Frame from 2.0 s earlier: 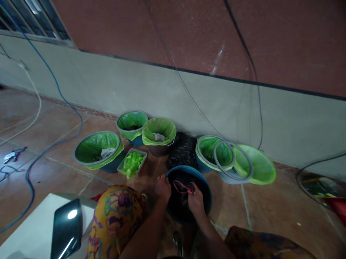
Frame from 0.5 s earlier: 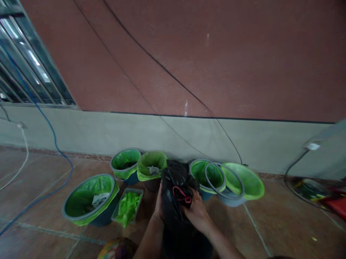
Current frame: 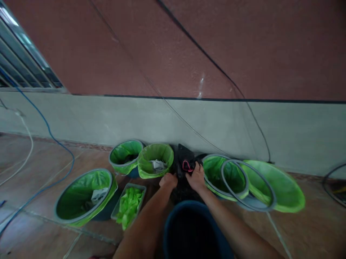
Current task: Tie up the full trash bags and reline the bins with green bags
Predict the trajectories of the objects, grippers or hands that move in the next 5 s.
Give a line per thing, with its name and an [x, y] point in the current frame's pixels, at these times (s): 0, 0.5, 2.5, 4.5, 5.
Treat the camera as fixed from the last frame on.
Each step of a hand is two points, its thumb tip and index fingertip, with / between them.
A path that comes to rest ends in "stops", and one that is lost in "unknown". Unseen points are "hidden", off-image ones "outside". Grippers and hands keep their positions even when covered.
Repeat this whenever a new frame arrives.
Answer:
bundle of spare green bags: [129, 205] [129, 205] [129, 205] [134, 197] [132, 202]
left hand: [179, 172]/[178, 177] [156, 174]/[158, 178] [115, 223]/[127, 224] [135, 196]/[127, 193] unknown
right hand: [188, 172]/[195, 161] [182, 186]/[181, 176] [128, 219]/[127, 222] unknown

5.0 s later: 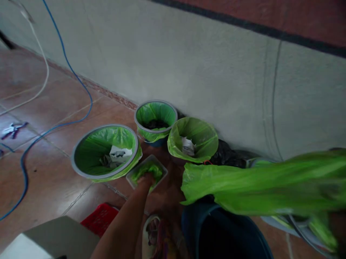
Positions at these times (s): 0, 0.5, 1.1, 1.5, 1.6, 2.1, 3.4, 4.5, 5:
bundle of spare green bags: [151, 176] [150, 188] stops

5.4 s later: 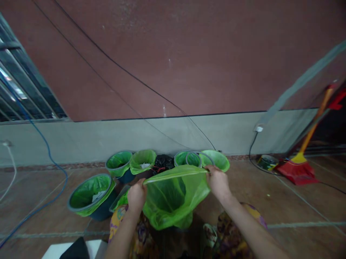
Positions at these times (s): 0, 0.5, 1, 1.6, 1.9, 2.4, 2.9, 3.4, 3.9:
green bin liner: [174, 196] [176, 190] [173, 190] [178, 190] [177, 186] [173, 187] [176, 184] [177, 175] [205, 174]
left hand: [143, 185]/[145, 179] [149, 184]/[151, 179] [154, 186]/[155, 182] [150, 190]/[151, 189] [146, 190]/[149, 186] [140, 189]/[140, 185] [140, 190]/[140, 191] [146, 186]/[148, 188] [155, 187]/[158, 182]
right hand: [209, 173]/[204, 169] [199, 188]/[197, 171] [185, 176]/[180, 175] [203, 182]/[195, 177] unknown

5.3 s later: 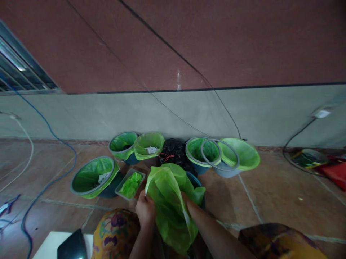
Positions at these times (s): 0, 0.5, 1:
green bin liner: [172, 205] [182, 201] [182, 201]
left hand: [146, 194]/[149, 192] [171, 191]/[174, 192] [169, 189]/[171, 190]

